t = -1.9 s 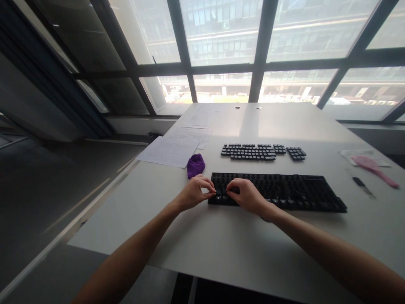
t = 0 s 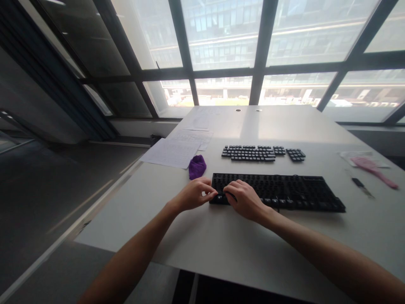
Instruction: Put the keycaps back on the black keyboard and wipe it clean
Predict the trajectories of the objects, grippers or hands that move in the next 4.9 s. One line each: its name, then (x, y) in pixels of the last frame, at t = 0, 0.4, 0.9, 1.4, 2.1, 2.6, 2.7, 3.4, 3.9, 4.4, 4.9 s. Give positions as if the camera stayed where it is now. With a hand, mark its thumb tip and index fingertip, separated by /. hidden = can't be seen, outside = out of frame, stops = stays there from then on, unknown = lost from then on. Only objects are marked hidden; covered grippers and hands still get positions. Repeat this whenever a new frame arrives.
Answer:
small black keycap: hidden hidden hidden (233, 158) (232, 169) (230, 191) stops
small black keycap: hidden hidden hidden (237, 158) (239, 170) (237, 190) (236, 190) stops
left hand: (217, 193)/(216, 197) (216, 191)/(213, 197) (221, 169)/(222, 169) (232, 159)/(234, 160) (233, 168)/(233, 168) (230, 192)/(232, 192) (230, 192)/(232, 193) (229, 193)/(231, 195) stops
right hand: (226, 194)/(223, 194) (223, 197)/(220, 193) (244, 161)/(241, 161) (237, 158)/(237, 160) (242, 168)/(241, 170) (239, 191)/(238, 193) (238, 192)/(237, 194) (236, 193)/(235, 197) (236, 193)/(236, 197) stops

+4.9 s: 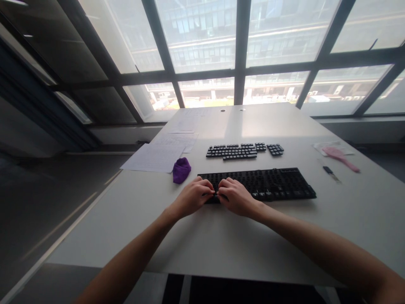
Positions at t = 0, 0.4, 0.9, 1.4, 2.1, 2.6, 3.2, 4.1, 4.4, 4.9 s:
small black keycap: hidden (224, 159) (224, 159) (224, 159) (224, 189) (225, 191) (225, 192) hidden hidden hidden
small black keycap: hidden (227, 159) (227, 159) (227, 158) (227, 188) (228, 190) (228, 192) hidden hidden hidden
left hand: (214, 194)/(216, 196) (213, 194)/(215, 196) (220, 162)/(221, 160) (224, 160)/(225, 162) (223, 191)/(226, 190) (223, 193)/(226, 194) (225, 195)/(227, 196) (223, 182)/(225, 182) (228, 161)/(229, 159) (233, 160)/(234, 160)
right hand: (218, 195)/(219, 198) (218, 195)/(220, 199) (232, 157)/(230, 158) (227, 159)/(227, 162) (229, 190)/(228, 191) (229, 192)/(229, 195) (227, 195)/(229, 198) (234, 181)/(232, 182) (240, 158)/(237, 158) (236, 159)/(235, 162)

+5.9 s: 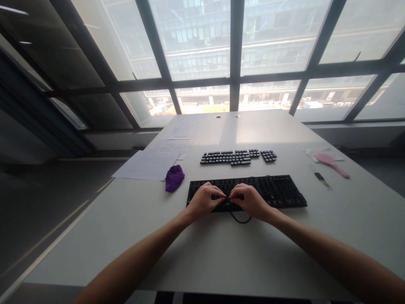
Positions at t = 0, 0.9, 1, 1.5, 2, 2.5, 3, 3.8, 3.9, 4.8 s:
small black keycap: hidden hidden hidden (233, 165) (233, 165) (232, 164) (234, 164) (238, 196) stops
small black keycap: hidden hidden hidden (236, 165) (236, 165) (235, 164) (237, 164) (241, 197) stops
left hand: (225, 199)/(228, 199) (227, 202)/(229, 204) (227, 201)/(229, 204) (227, 203)/(228, 206) (224, 179)/(226, 179) (234, 164)/(233, 167) (234, 164)/(234, 165) (235, 200)/(240, 199) stops
right hand: (232, 201)/(231, 201) (232, 203)/(233, 207) (232, 203)/(234, 207) (232, 202)/(234, 207) (241, 174)/(238, 174) (237, 164)/(236, 167) (238, 166)/(237, 169) (242, 198)/(242, 199) stops

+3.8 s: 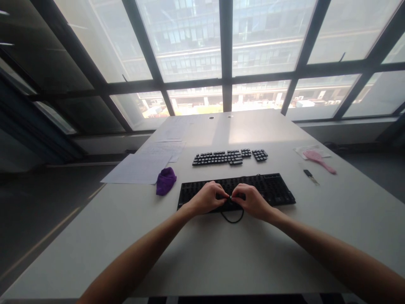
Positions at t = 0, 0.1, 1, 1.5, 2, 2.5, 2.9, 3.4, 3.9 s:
small black keycap: hidden hidden (231, 164) (231, 164) (231, 164) (231, 164) (232, 165) (237, 175) (238, 196)
wide black keycap: hidden hidden (238, 163) (238, 163) (238, 163) (238, 163) (239, 163) (246, 164) (249, 187)
left hand: (226, 200)/(231, 199) (226, 201)/(231, 199) (226, 200)/(228, 201) (228, 202)/(228, 205) (228, 204)/(226, 207) (231, 166)/(232, 164) (232, 164)/(233, 166) (237, 174)/(237, 175) (238, 198)/(238, 197)
right hand: (233, 198)/(233, 199) (234, 198)/(233, 200) (234, 199)/(233, 199) (234, 201)/(234, 204) (233, 203)/(235, 206) (241, 164)/(239, 163) (240, 163)/(238, 167) (248, 165)/(246, 167) (252, 190)/(252, 192)

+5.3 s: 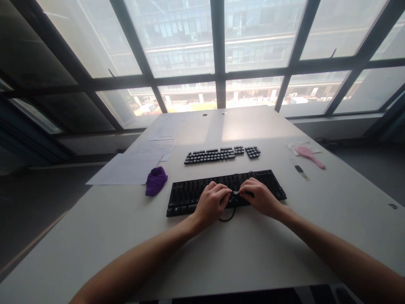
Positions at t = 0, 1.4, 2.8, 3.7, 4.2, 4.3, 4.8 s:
small black keycap: hidden hidden hidden (250, 155) (252, 158) (254, 163) (263, 188)
small black keycap: hidden hidden hidden (255, 154) (255, 157) (258, 158) (268, 187)
left hand: (230, 195)/(234, 194) (235, 203)/(239, 198) (234, 203)/(237, 194) (252, 157)/(251, 156) (252, 160)/(252, 160) (254, 163)/(254, 162) (263, 190)/(265, 190)
right hand: (242, 194)/(239, 196) (244, 199)/(242, 200) (248, 192)/(246, 192) (255, 155)/(253, 156) (256, 158)/(256, 161) (260, 158)/(258, 160) (270, 190)/(268, 190)

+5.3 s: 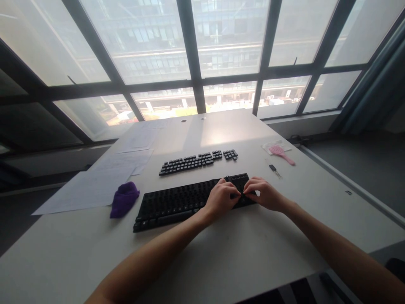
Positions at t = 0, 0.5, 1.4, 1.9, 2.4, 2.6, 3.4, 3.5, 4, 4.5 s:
small black keycap: hidden hidden hidden (235, 158) (243, 171) (249, 188) (249, 194) stops
left hand: (240, 197)/(242, 197) (240, 196)/(242, 197) (242, 202)/(242, 204) (228, 195)/(232, 195) (167, 202)/(172, 200) (164, 205)/(169, 204) (163, 205)/(168, 204) (163, 205)/(168, 204) (162, 205)/(167, 204) (158, 202)/(162, 200)
right hand: (246, 194)/(245, 197) (247, 196)/(245, 199) (247, 197)/(248, 201) (236, 159)/(236, 159) (243, 170)/(242, 170) (251, 188)/(250, 189) (250, 195)/(251, 198) (250, 195)/(251, 198) (248, 196)/(250, 200) (248, 198)/(250, 201)

